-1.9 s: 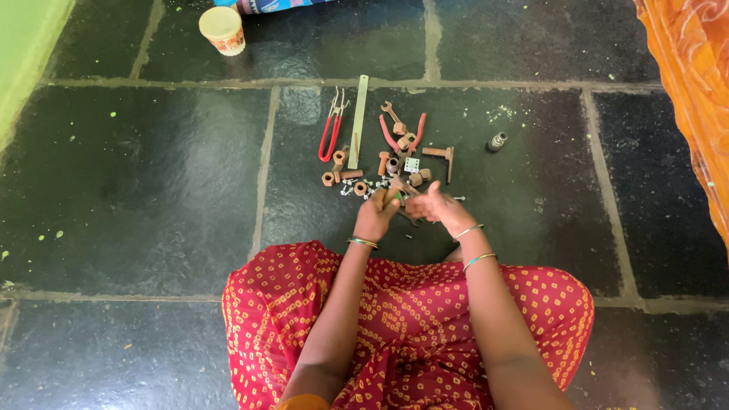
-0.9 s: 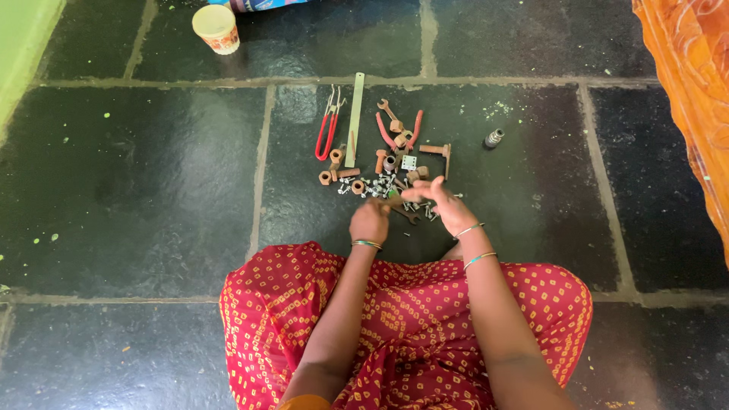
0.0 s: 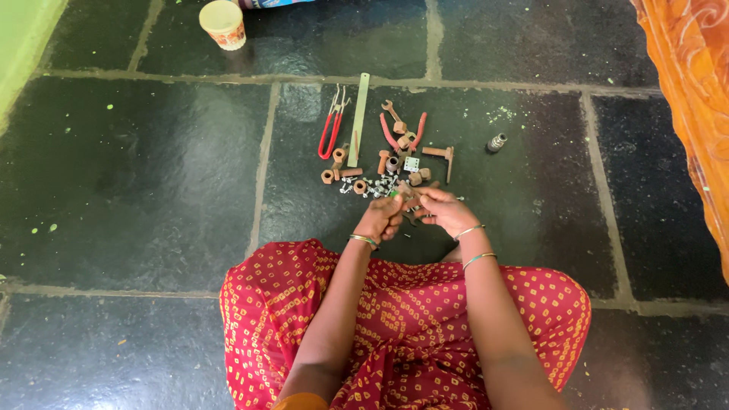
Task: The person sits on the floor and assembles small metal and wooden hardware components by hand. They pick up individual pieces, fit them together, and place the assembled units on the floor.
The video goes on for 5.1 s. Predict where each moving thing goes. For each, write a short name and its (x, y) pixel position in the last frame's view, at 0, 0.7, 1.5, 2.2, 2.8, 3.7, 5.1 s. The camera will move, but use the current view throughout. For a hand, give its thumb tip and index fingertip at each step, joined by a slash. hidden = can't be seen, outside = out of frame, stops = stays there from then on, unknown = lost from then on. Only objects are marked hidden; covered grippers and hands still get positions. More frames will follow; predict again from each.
large rusty bolt with nut: (400, 199) (396, 210) (423, 202) (394, 190) (396, 196) (384, 198) (395, 210)
small rusty spanner: (413, 200) (409, 203) (437, 194) (411, 189) (413, 195) (402, 196) hidden
left hand: (401, 195)/(405, 209) (400, 219)/(386, 218) (422, 215)/(416, 210) (397, 196)/(392, 198) (400, 195)/(399, 213) (396, 201)/(384, 205) (396, 215)/(387, 213)
right hand: (424, 198)/(416, 196) (429, 190)/(413, 202) (449, 176)/(434, 171) (456, 175)/(425, 172) (427, 199)/(415, 195) (419, 199)/(406, 196) (429, 191)/(407, 207)

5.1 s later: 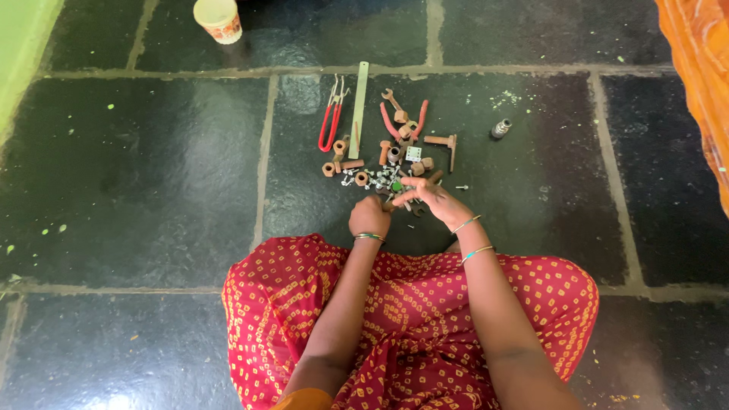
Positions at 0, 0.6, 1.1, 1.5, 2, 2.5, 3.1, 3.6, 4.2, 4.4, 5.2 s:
large rusty bolt with nut: (390, 205) (389, 192) (435, 215) (411, 199) (410, 207) (446, 234) (439, 187) (432, 147) (451, 158) (449, 184) (394, 152)
small rusty spanner: hidden (408, 190) (444, 196) (433, 213) (434, 219) (473, 220) (466, 199) (460, 180) (463, 168) (470, 166) (405, 159)
left hand: (390, 210)/(381, 209) (396, 199)/(384, 197) (441, 230)/(425, 221) (405, 207)/(396, 207) (408, 214)/(397, 214) (459, 265)/(437, 243) (420, 191)/(399, 186) (419, 164)/(405, 160) (434, 152)/(431, 147) (435, 185)/(431, 178) (387, 159)/(378, 162)
right hand: (421, 185)/(401, 201) (413, 202)/(418, 206) (457, 156)/(422, 167) (446, 204)/(427, 184) (442, 239)/(444, 211) (474, 222)/(465, 198) (431, 256)/(409, 208) (462, 221)/(464, 170) (479, 132)/(478, 110) (476, 117)/(471, 96) (412, 163)/(396, 176)

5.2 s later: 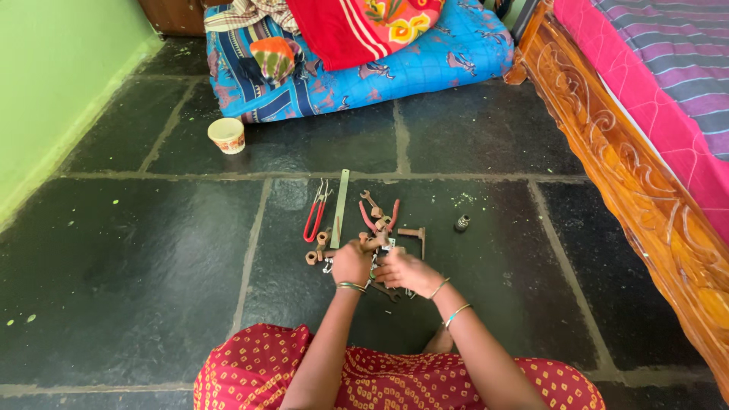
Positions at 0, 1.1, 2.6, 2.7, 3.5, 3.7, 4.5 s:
large rusty bolt with nut: (375, 241) (384, 270) (374, 262) (375, 257) (417, 268) (407, 274) (384, 250)
small rusty spanner: (385, 248) (394, 271) (387, 268) (390, 264) (428, 255) (425, 263) (388, 241)
left hand: (368, 248)/(360, 250) (387, 276)/(376, 277) (361, 266)/(358, 266) (369, 266)/(360, 266) (410, 273)/(404, 273) (401, 280)/(398, 267) (394, 253)/(393, 251)
right hand: (392, 251)/(377, 264) (400, 267)/(393, 278) (390, 279)/(386, 281) (394, 279)/(389, 278) (429, 256)/(420, 246) (430, 251)/(421, 240) (423, 237)/(419, 232)

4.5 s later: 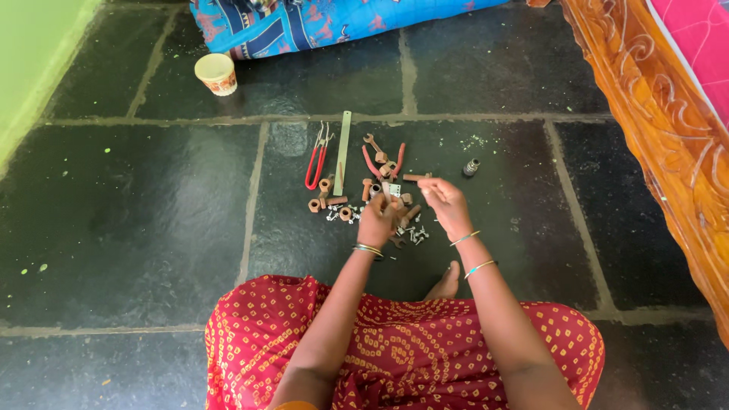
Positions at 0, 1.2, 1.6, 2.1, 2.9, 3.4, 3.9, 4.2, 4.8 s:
large rusty bolt with nut: (384, 203) (414, 213) (423, 207) (406, 206) (393, 241) (427, 205) (418, 222) (395, 240) (417, 207)
small rusty spanner: (388, 194) (399, 209) (406, 209) (394, 213) (382, 226) (408, 207) (406, 225) (385, 227) (403, 209)
left hand: (395, 205)/(394, 203) (387, 193)/(383, 173) (404, 203)/(407, 186) (391, 195)/(390, 199) (374, 194)/(390, 194) (397, 204)/(391, 228) (399, 202)/(393, 198) (378, 193)/(396, 210) (402, 207)/(401, 218)
right hand: (424, 189)/(420, 183) (423, 199)/(427, 211) (433, 193)/(432, 204) (407, 209)/(414, 209) (406, 232)/(407, 249) (439, 189)/(432, 209) (420, 204)/(418, 228) (393, 240)/(409, 253) (420, 204)/(418, 218)

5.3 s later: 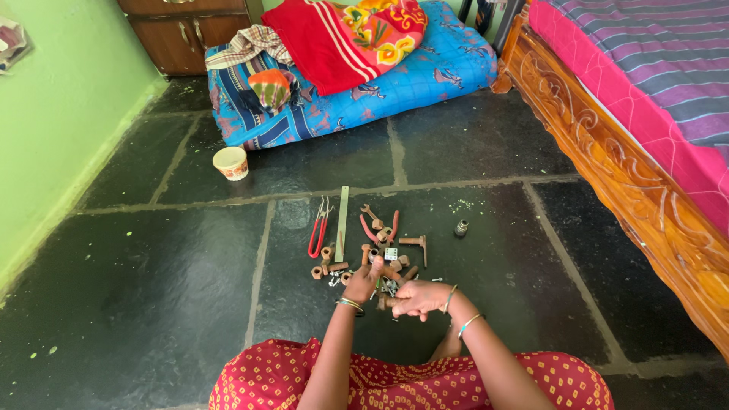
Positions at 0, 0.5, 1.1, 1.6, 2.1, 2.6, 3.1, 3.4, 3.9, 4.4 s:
large rusty bolt with nut: (391, 302) (410, 258) (384, 301) (404, 262) (387, 300) (413, 268) (391, 289) (409, 261) (386, 302) (406, 283)
small rusty spanner: (382, 288) (396, 262) (377, 288) (393, 268) (379, 288) (402, 266) (380, 276) (396, 263) (379, 290) hidden
left hand: (380, 258)/(390, 273) (381, 258)/(393, 266) (371, 256)/(393, 277) (379, 257)/(396, 258) (367, 254)/(391, 273) (393, 258)/(395, 282) (365, 254)/(391, 269) (382, 260)/(394, 260) (370, 257)/(393, 277) (379, 259)/(394, 260)
right hand: (394, 312)/(403, 317) (416, 250)/(411, 270) (389, 301)/(376, 285) (412, 255)/(409, 276) (390, 301)/(397, 312) (407, 275)/(414, 281) (393, 302)/(390, 303) (413, 259)/(411, 270) (390, 309)/(397, 314) (397, 298)/(408, 297)

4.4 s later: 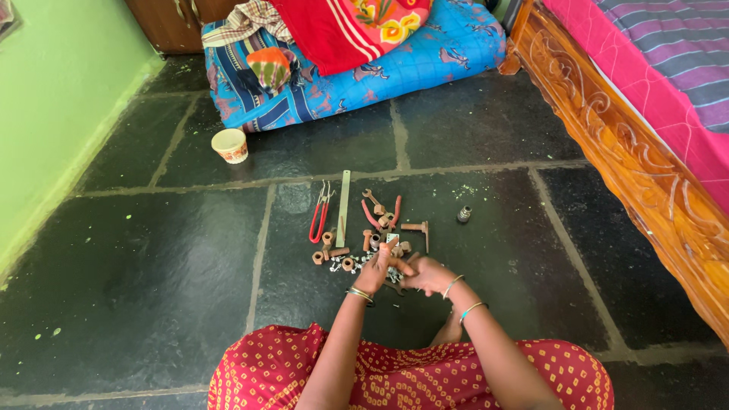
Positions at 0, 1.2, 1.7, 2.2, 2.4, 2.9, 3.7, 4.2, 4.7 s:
large rusty bolt with nut: (410, 269) (397, 288) (407, 251) (389, 280) (401, 247) (402, 261) (406, 248) (390, 291) (418, 243)
small rusty spanner: hidden (390, 275) (398, 253) (385, 270) (393, 252) (394, 253) (395, 253) (380, 277) (400, 246)
left hand: (383, 245)/(398, 246) (376, 242)/(400, 264) (386, 247)/(388, 256) (374, 243)/(399, 257) (376, 240)/(400, 246) (381, 241)/(390, 236) (376, 241)/(403, 251) (370, 237)/(391, 242) (376, 240)/(396, 244)
right hand: (401, 283)/(412, 282) (396, 306)/(395, 298) (409, 255)/(410, 265) (395, 285)/(399, 293) (407, 248)/(404, 261) (398, 264)/(407, 275) (406, 251)/(407, 262) (388, 302)/(401, 301) (413, 251)/(419, 257)

